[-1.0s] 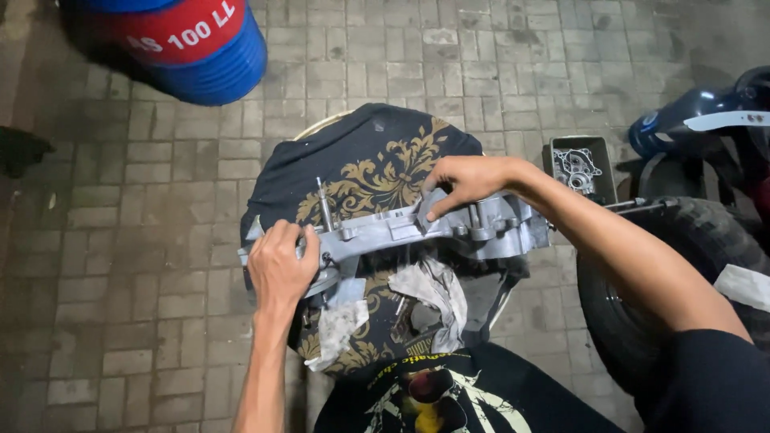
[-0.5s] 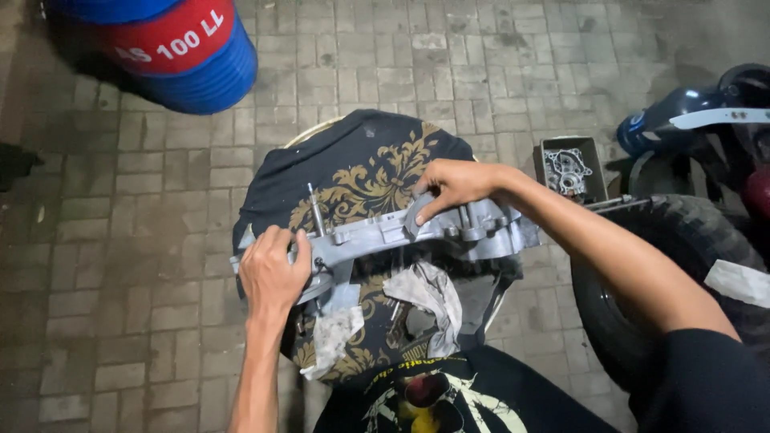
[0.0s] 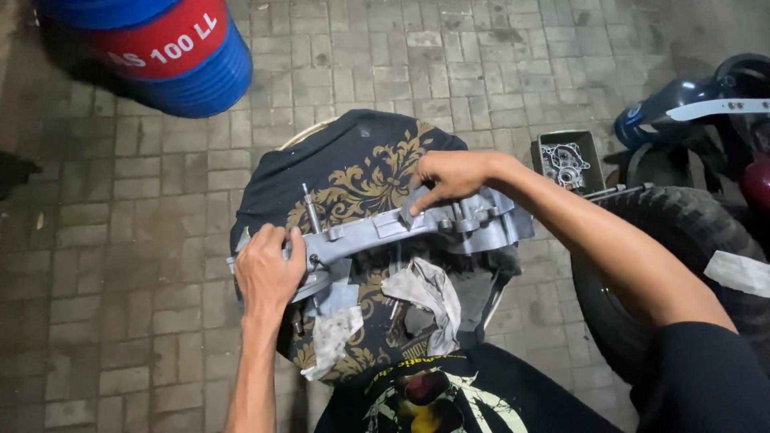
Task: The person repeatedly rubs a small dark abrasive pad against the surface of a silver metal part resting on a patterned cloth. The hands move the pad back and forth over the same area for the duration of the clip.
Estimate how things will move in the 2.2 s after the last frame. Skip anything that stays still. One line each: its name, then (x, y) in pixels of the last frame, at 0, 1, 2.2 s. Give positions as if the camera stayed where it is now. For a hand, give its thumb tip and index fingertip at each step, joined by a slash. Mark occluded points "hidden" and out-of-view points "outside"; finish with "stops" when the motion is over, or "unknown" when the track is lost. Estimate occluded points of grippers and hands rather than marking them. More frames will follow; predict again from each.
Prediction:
small dark abrasive pad: (413, 204) (410, 196) (411, 146)
right hand: (408, 215)/(422, 211) (412, 206)/(396, 185) (396, 154)/(400, 143)

